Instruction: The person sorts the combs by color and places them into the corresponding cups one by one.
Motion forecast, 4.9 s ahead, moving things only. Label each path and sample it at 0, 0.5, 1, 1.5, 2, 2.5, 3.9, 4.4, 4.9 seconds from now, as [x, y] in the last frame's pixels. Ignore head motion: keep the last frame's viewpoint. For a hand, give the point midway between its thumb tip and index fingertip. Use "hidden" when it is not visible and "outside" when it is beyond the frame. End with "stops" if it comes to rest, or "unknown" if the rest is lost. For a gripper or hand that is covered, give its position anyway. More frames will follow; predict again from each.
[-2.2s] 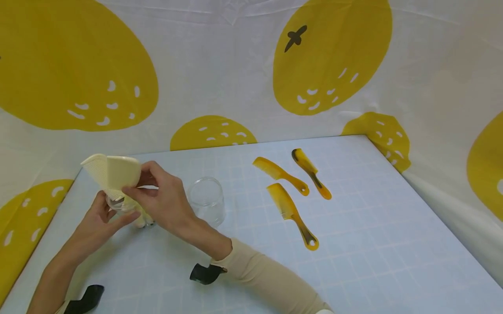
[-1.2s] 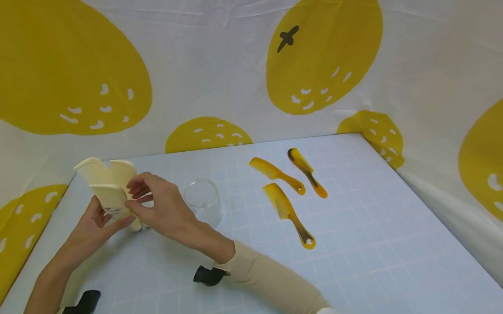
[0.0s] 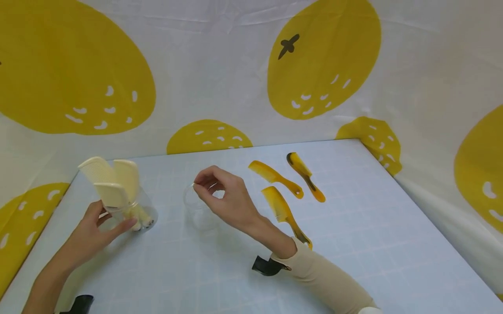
amber comb with dark-streaked handle: [287, 215] [287, 215] [287, 215] [287, 215] [287, 215] [287, 215] [283, 216] [283, 213] [270, 190]
left hand: [123, 209] [120, 228] [141, 241] [167, 223] [182, 209] [192, 204] [199, 203] stops
right hand: [193, 188] [225, 186] [249, 190] [265, 193] [280, 194] [280, 201] [274, 205] [273, 203] [265, 182]

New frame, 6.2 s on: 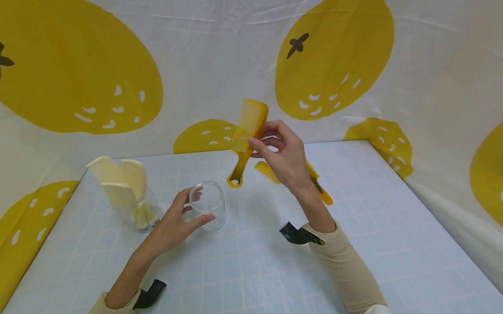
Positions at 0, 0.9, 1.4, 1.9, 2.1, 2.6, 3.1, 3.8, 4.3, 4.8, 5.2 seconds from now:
amber comb with dark-streaked handle: [248, 144] [219, 162] [216, 175] [213, 185] [212, 188] [208, 194] stops
right hand: [252, 137] [224, 155] [217, 167] [213, 175] [212, 179] [218, 179] [240, 166] [264, 155] [270, 161] [271, 168] [271, 171]

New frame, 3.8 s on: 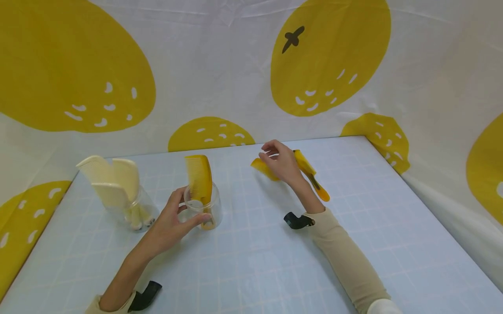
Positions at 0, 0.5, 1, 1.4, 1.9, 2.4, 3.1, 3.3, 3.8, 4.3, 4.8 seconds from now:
plain amber comb: [278, 175] [278, 175] [278, 175] [278, 175] [277, 175] [273, 172] [261, 164] [261, 162] [256, 155] [250, 149] [243, 146]
right hand: [260, 153] [266, 158] [267, 165] [268, 168] [267, 167] [263, 160] [261, 152] [262, 149] [261, 143] [260, 137] [255, 137]

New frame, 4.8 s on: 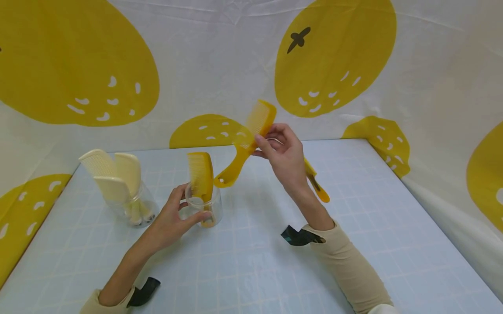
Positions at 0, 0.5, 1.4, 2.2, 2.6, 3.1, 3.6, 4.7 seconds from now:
plain amber comb: [247, 144] [232, 153] [215, 173] [208, 188] stops
right hand: [259, 135] [243, 145] [220, 166] [211, 179] [216, 176] [236, 161] [258, 152] [287, 148]

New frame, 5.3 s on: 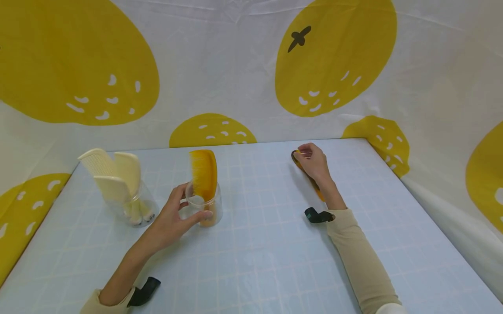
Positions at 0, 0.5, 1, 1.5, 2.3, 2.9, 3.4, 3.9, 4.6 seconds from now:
amber comb with black-marked spine: [309, 176] [309, 176] [309, 176] [308, 176] [306, 177] [301, 176] [295, 173] [283, 168] [276, 162]
right hand: [298, 151] [301, 156] [301, 161] [300, 162] [298, 162] [294, 160] [286, 157] [281, 149] [279, 143]

